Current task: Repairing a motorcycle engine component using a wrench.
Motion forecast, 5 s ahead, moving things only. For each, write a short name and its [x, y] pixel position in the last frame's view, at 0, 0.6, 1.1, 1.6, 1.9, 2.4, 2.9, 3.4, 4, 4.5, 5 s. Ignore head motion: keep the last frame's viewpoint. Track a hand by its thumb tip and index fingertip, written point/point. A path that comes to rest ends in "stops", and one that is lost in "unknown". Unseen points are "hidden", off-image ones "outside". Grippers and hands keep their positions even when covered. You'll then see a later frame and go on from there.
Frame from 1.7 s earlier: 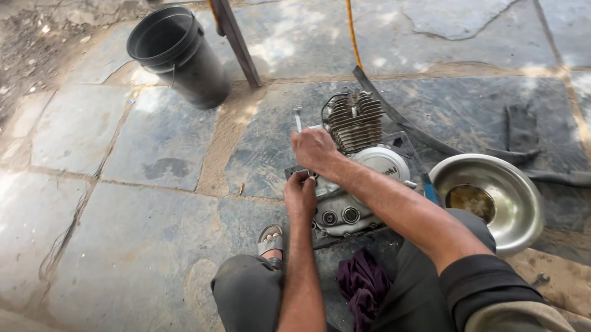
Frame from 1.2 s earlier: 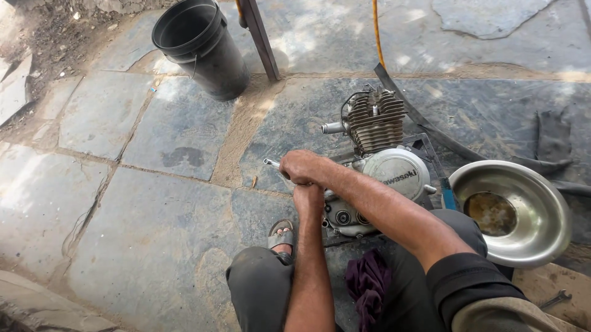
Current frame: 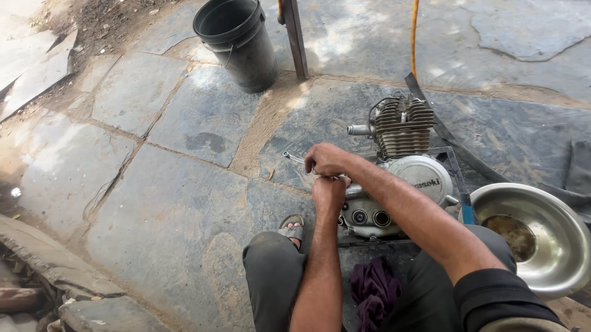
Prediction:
silver double-ended ring wrench: [312, 166] [356, 144] [340, 150] [340, 148] [349, 147] [339, 140] [323, 147] [359, 149] [325, 149] [328, 150] [361, 147]
left hand: [346, 183]/[341, 186] [347, 181]/[347, 179] [354, 178]/[351, 180] [348, 177]/[342, 174] [348, 179]/[344, 178] [342, 179]/[340, 175] [345, 178]/[342, 177] [347, 177]/[346, 173] [350, 177]/[347, 179] [348, 176]/[344, 180] [346, 174]/[346, 170]
right hand: [319, 172]/[310, 172] [350, 155]/[357, 152] [310, 165]/[305, 142] [319, 158]/[309, 152] [352, 159]/[350, 157] [341, 143]/[339, 141] [324, 144]/[322, 144] [358, 147]/[359, 142] [329, 148]/[323, 146] [336, 160]/[331, 157] [359, 156]/[357, 152]

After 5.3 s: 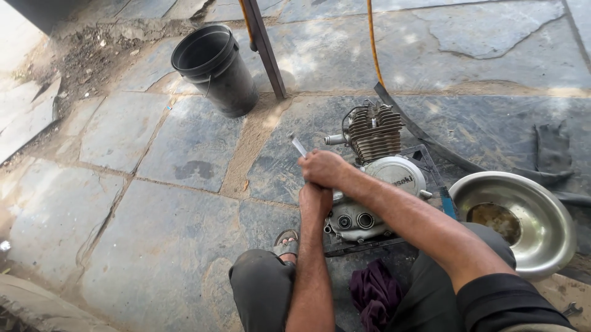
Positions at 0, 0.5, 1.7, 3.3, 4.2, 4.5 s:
silver double-ended ring wrench: [310, 161] [335, 162] [340, 159] [324, 143] [337, 157] [318, 148]
left hand: [325, 187]/[326, 189] [327, 187]/[326, 185] [327, 191]/[326, 189] [311, 184]/[310, 183] [331, 184]/[330, 180] [331, 179]/[330, 178]
right hand: [319, 170]/[313, 167] [336, 173]/[334, 168] [345, 158]/[347, 157] [322, 153]/[321, 151] [328, 160]/[335, 157] [314, 153]/[315, 153]

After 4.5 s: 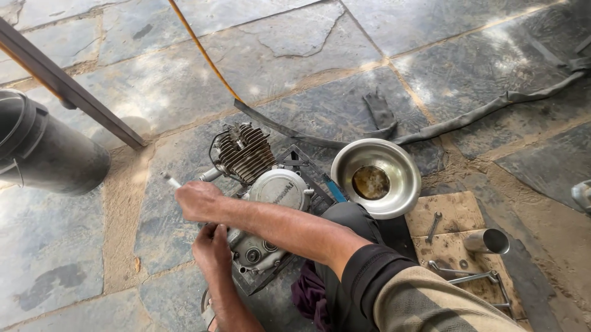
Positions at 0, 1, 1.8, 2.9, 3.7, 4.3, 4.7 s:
silver double-ended ring wrench: [195, 201] [206, 195] [211, 198] [187, 228] [191, 221] [189, 222] [231, 190]
right hand: [193, 208]/[195, 206] [205, 211]/[207, 206] [213, 206]/[218, 205] [202, 235]/[194, 238] [183, 218]/[173, 220] [197, 230]/[189, 230] [227, 195]/[233, 188]

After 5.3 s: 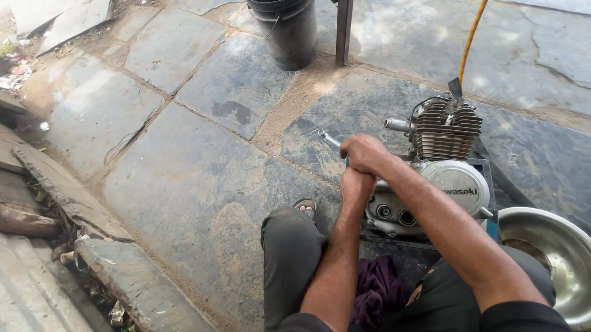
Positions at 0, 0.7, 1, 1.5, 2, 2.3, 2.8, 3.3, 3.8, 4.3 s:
silver double-ended ring wrench: [345, 151] [405, 148] [392, 138] [345, 158] [392, 147] [382, 142] [342, 159] [375, 144] [365, 144] [364, 148]
right hand: [352, 159]/[346, 158] [396, 150]/[405, 147] [387, 135]/[394, 137] [344, 163]/[339, 163] [375, 157]/[383, 153] [378, 147]/[380, 147] [354, 167]/[342, 166] [368, 158]/[368, 154] [361, 149]/[366, 151] [363, 161]/[362, 158]

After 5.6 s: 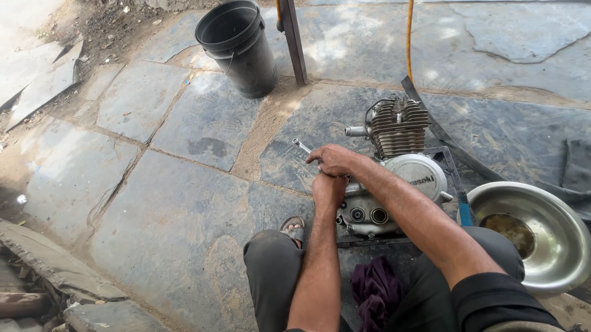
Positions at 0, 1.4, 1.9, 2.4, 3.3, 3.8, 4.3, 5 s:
silver double-ended ring wrench: [320, 160] [317, 163] [328, 153] [336, 148] [334, 144] [333, 143] [339, 141] [341, 144]
right hand: [319, 168]/[307, 165] [321, 166]/[314, 159] [329, 159]/[330, 155] [334, 148]/[324, 128] [314, 158]/[340, 146] [311, 155]/[337, 147] [316, 146]/[343, 144] [346, 152]/[339, 136]

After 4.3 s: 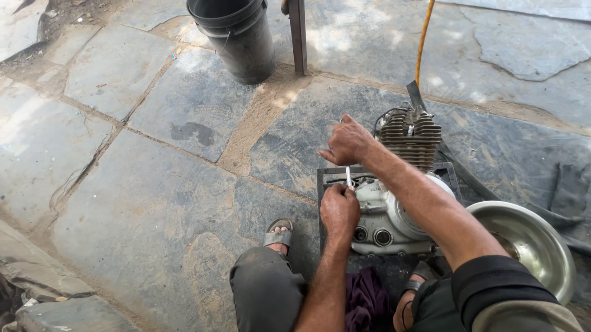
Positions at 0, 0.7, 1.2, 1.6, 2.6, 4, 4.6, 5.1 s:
silver double-ended ring wrench: [346, 155] [347, 158] [346, 158] [345, 156] [353, 149] [359, 135] [369, 252] [355, 242]
left hand: [350, 190]/[348, 192] [350, 189]/[348, 192] [354, 185]/[348, 194] [356, 185]/[345, 194] [360, 180]/[351, 189] [338, 184]/[339, 185] [336, 206]/[330, 206] [368, 194]/[359, 185]
right hand: [319, 157]/[349, 158] [352, 167]/[345, 148] [352, 179]/[354, 149] [351, 182]/[354, 151] [352, 174]/[360, 146] [357, 133]/[364, 141] [369, 248]/[361, 259] [355, 239]/[348, 238]

